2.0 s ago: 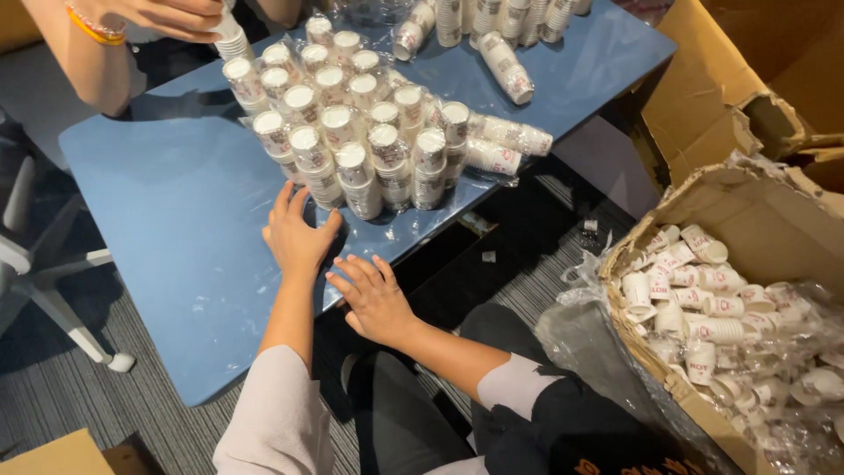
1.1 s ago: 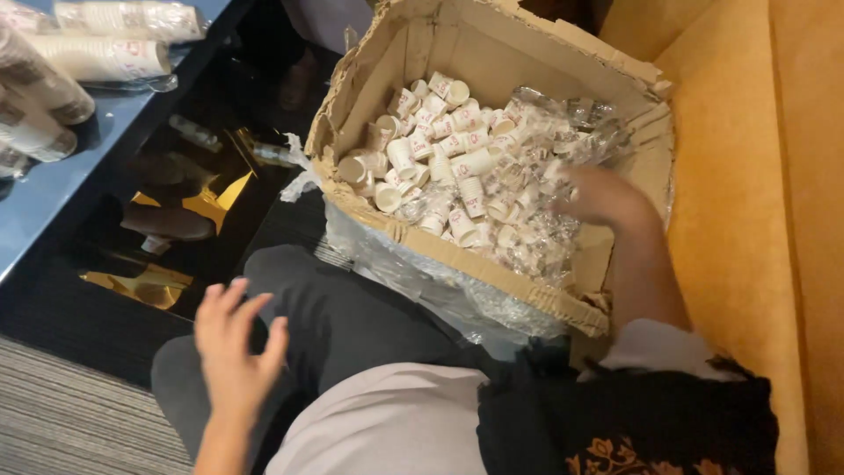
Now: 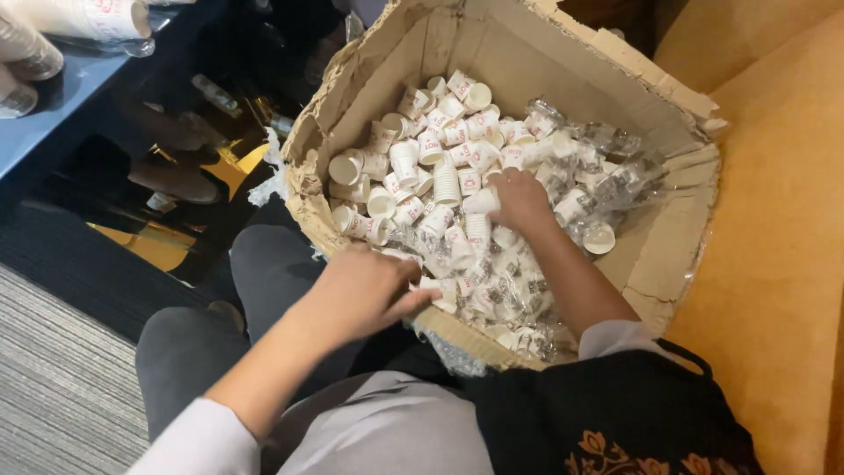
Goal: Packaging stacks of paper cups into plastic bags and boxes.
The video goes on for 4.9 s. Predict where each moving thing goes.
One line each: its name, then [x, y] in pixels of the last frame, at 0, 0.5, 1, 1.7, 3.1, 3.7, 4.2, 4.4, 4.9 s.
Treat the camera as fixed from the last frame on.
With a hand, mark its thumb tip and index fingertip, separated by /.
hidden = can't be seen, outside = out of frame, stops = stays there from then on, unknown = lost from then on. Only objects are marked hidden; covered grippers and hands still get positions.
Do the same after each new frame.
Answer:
white paper cup: [483, 202] [460, 212] hidden hidden hidden hidden hidden hidden hidden
stack of white paper cups: hidden hidden hidden hidden hidden [415, 214] [431, 205] [431, 209] [415, 216]
left hand: [436, 303]/[412, 283] [417, 259]/[409, 213] [409, 251]/[407, 202] [409, 249]/[407, 201] [409, 247]/[408, 199] [425, 243]/[403, 173] [416, 237]/[410, 195] [421, 239]/[414, 198] [421, 240]/[406, 190]
right hand: [491, 216]/[491, 180] [472, 226]/[457, 187] [446, 239]/[459, 173] [527, 186]/[574, 139] [517, 186]/[528, 152] [436, 224]/[426, 188] [455, 214]/[446, 180] [455, 216]/[445, 183] [433, 229]/[428, 220]

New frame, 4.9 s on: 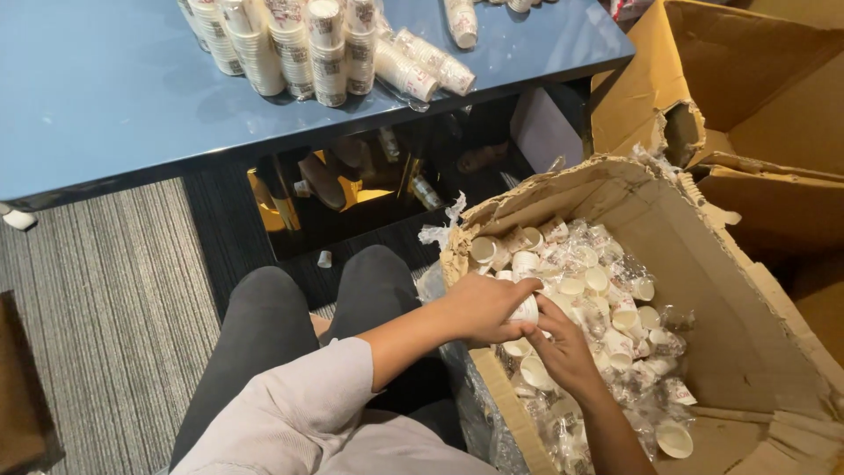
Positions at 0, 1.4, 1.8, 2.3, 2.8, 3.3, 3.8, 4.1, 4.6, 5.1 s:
stack of white paper cups: [522, 310] [504, 303] [514, 302] [511, 299] [508, 303] [509, 298] [504, 311] [511, 307] [507, 303] [507, 290]
white paper cup: hidden [566, 298] [530, 297] [515, 300] hidden hidden hidden hidden hidden hidden
white paper cup: hidden hidden hidden hidden [553, 300] [555, 290] [509, 312] hidden hidden hidden
white paper cup: hidden hidden hidden hidden hidden hidden hidden hidden [588, 286] [532, 289]
left hand: [527, 334]/[533, 287] [508, 329]/[519, 280] [521, 320]/[548, 269] [520, 321]/[524, 267] [509, 323]/[507, 286] [525, 326]/[527, 269] [513, 336]/[534, 303] [521, 324]/[514, 297] [516, 316]/[509, 297] [533, 320]/[531, 243]
right hand: [527, 327]/[522, 317] [558, 323]/[580, 303] [511, 310]/[500, 300] [522, 310]/[523, 280] [548, 322]/[556, 288] [560, 289]/[559, 277] [512, 317]/[512, 288] [569, 306]/[579, 281] [567, 306]/[569, 293] [536, 306]/[543, 303]

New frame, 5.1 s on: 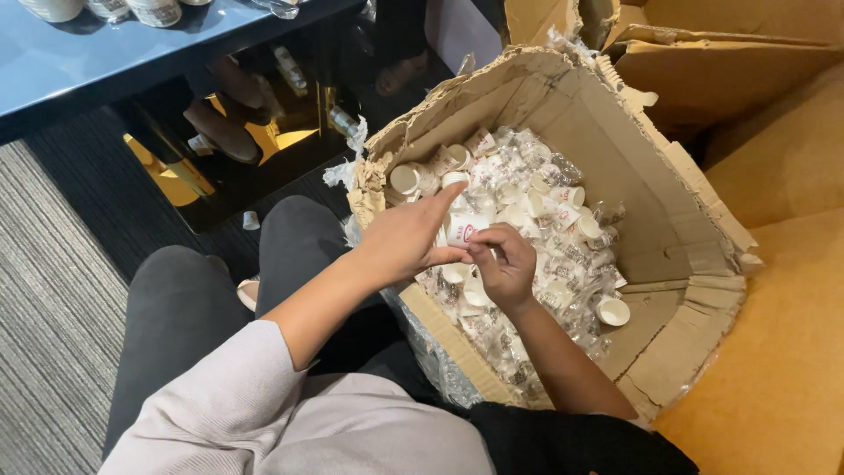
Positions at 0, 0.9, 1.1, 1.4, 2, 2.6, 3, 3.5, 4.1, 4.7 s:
white paper cup: hidden [502, 234] [512, 230] [511, 205] hidden hidden hidden hidden hidden hidden
white paper cup: hidden hidden hidden hidden hidden [516, 226] [518, 205] [456, 231] hidden hidden
left hand: [470, 261]/[457, 178] [447, 270]/[445, 237] [448, 272]/[444, 236] [457, 257]/[455, 198] [453, 264]/[445, 219] [458, 262]/[444, 217] [459, 259]/[446, 205] [457, 257]/[457, 203] [449, 260]/[444, 218] [449, 259]/[441, 219]
right hand: [475, 244]/[481, 240] [504, 236]/[513, 231] [501, 238]/[525, 240] [512, 206]/[516, 215] [488, 216]/[485, 220] [494, 243]/[513, 240] [531, 195]/[518, 208] [471, 230]/[454, 221] [497, 248]/[499, 243] [494, 237]/[496, 239]

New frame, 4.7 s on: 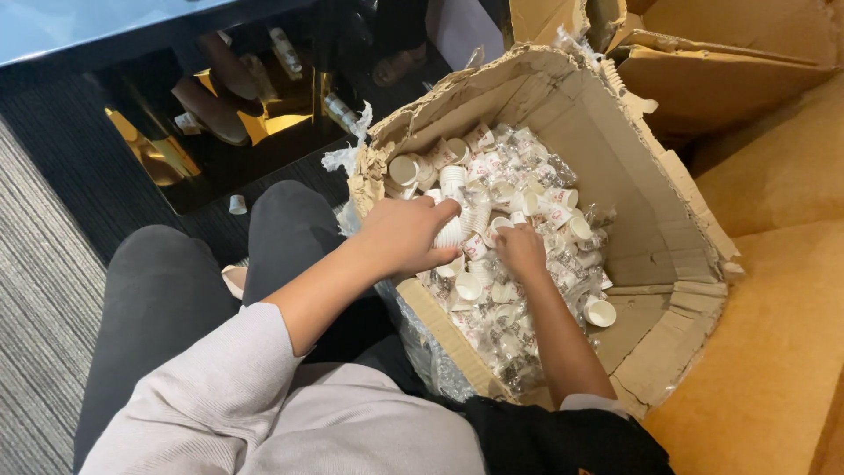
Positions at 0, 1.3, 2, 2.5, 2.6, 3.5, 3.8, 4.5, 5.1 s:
stack of white paper cups: [448, 230] [458, 196] [462, 206] [465, 196] [466, 197] [465, 191] [465, 186] [459, 201] [461, 200]
white paper cup: [500, 231] [486, 189] hidden hidden hidden hidden hidden hidden hidden
white paper cup: hidden hidden [499, 230] [492, 178] [475, 193] hidden hidden hidden hidden
white paper cup: hidden hidden hidden hidden hidden [467, 240] [463, 236] [525, 184] [470, 196]
left hand: [456, 255]/[450, 214] [475, 219]/[485, 157] [468, 234]/[467, 186] [473, 226]/[466, 155] [471, 226]/[468, 162] [484, 217]/[469, 171] [487, 209]/[474, 173] [471, 227]/[464, 179] [469, 225]/[465, 174]
right hand: [495, 236]/[497, 238] [503, 185]/[488, 190] [492, 238]/[502, 219] [522, 185]/[500, 183] [496, 195]/[479, 194] [470, 262]/[472, 255] [461, 239]/[468, 226] [502, 191]/[503, 194] [485, 204]/[477, 187]

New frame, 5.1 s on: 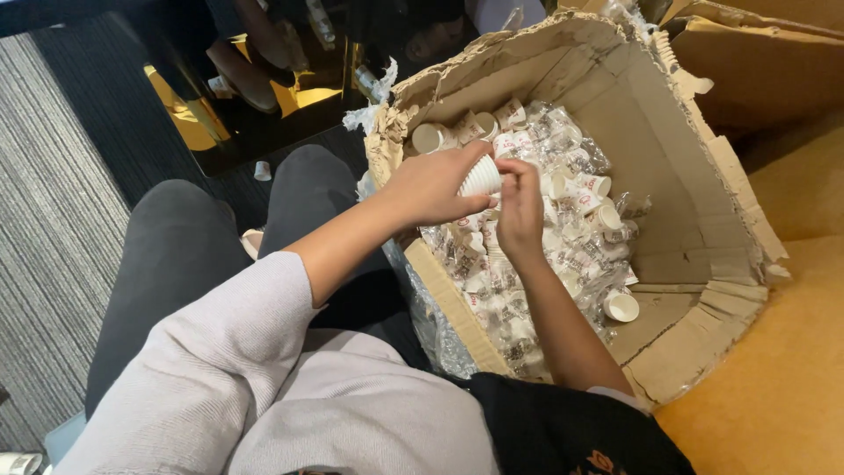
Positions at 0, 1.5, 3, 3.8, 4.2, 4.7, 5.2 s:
stack of white paper cups: [480, 178] [474, 177] [473, 186] [474, 194] [482, 200] [479, 209] [475, 186]
white paper cup: hidden hidden hidden [510, 188] [494, 199] hidden hidden
left hand: [486, 205]/[486, 150] [486, 204]/[482, 149] [487, 212]/[473, 164] [483, 217]/[473, 175] [483, 226]/[484, 178] [483, 235]/[493, 188] [485, 206]/[480, 161]
right hand: [505, 184]/[498, 166] [531, 167]/[537, 179] [490, 229]/[497, 218] [511, 191]/[500, 189] [494, 195]/[484, 194] [479, 219]/[477, 228] [477, 236]/[489, 227]

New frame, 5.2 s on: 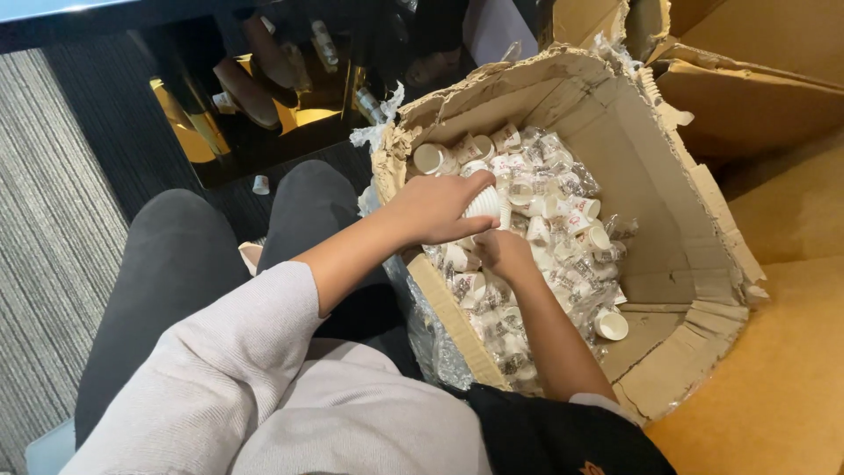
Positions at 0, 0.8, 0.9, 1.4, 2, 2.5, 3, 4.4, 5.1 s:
white paper cup: hidden hidden hidden [526, 188] [500, 200] hidden hidden hidden hidden
left hand: [490, 224]/[487, 182] [492, 223]/[485, 180] [491, 223]/[485, 179] [491, 222]/[485, 178] [488, 223]/[490, 182] [492, 217]/[488, 172] [496, 215]/[497, 168] [491, 219]/[492, 178] [490, 219]/[499, 175]
right hand: [472, 254]/[483, 245] [483, 234]/[494, 233] [475, 240]/[494, 236] [525, 187]/[528, 197] [519, 188]/[507, 191] [548, 186]/[529, 186] [540, 199]/[524, 190] [500, 206]/[507, 213] [517, 202]/[490, 208]

